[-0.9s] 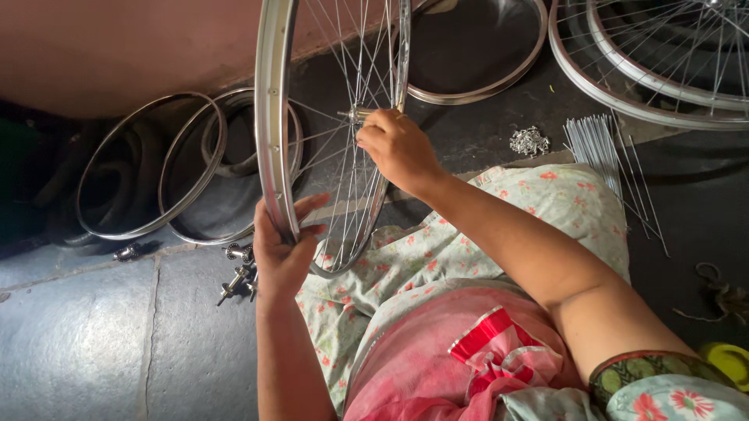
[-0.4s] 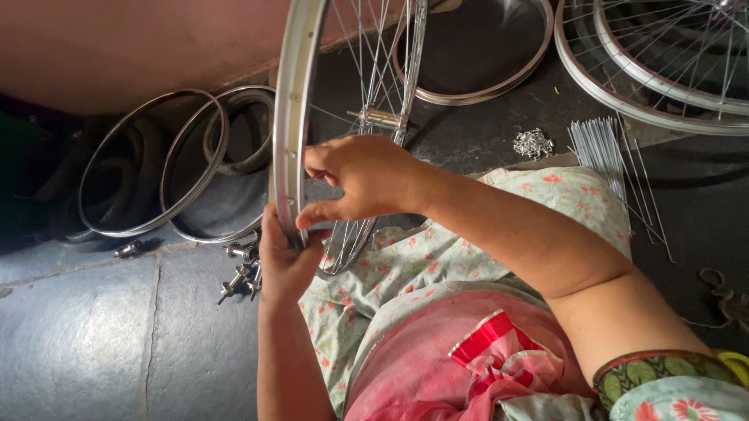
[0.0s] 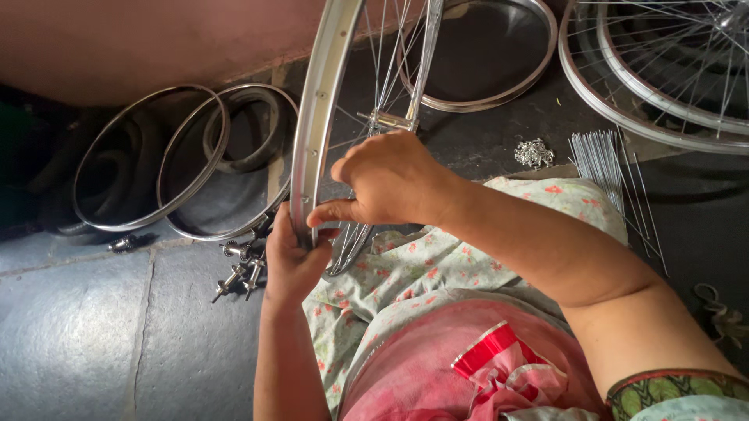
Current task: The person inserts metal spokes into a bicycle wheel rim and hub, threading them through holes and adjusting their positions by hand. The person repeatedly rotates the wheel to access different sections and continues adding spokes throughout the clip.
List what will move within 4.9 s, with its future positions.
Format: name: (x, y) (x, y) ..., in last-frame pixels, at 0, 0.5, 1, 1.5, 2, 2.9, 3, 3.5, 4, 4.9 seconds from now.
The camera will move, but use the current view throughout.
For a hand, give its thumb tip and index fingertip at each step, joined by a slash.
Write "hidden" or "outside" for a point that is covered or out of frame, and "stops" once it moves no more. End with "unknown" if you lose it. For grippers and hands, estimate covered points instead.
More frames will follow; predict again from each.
partly laced silver bicycle wheel: (369, 119) (343, 120) (325, 110) (323, 109) (334, 110) (348, 91) (349, 91) (343, 94) (340, 95) (315, 105)
thin metal spoke: hidden (470, 53) (432, 132) (456, 120) (424, 146) (368, 87) (362, 80) (325, 40) (316, 54) hidden
left hand: (323, 236)/(314, 206) (296, 236)/(284, 200) (280, 222)/(264, 186) (281, 216)/(265, 182) (270, 146)/(250, 84) (288, 135)/(275, 74) (294, 137)/(280, 80) (298, 145)/(283, 90) (287, 169)/(276, 115) (294, 138)/(259, 99)
right hand: (315, 227)/(365, 189) (426, 53)/(435, 60) (397, 98)/(408, 83) (428, 116)/(423, 115) (436, 145)/(425, 147) (342, 85)/(301, 39) (336, 80)/(300, 37) (335, 47)/(341, 44) outside/(320, 18) (329, 109)/(322, 111)

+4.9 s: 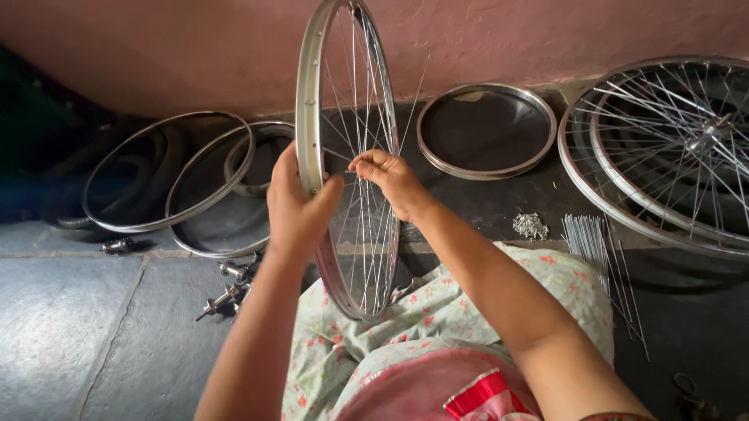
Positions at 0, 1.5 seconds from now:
partly laced silver bicycle wheel: (351, 161) (355, 134)
left hand: (331, 186)/(309, 150) (314, 226)/(306, 164)
right hand: (359, 165)/(353, 166) (537, 198)/(540, 207)

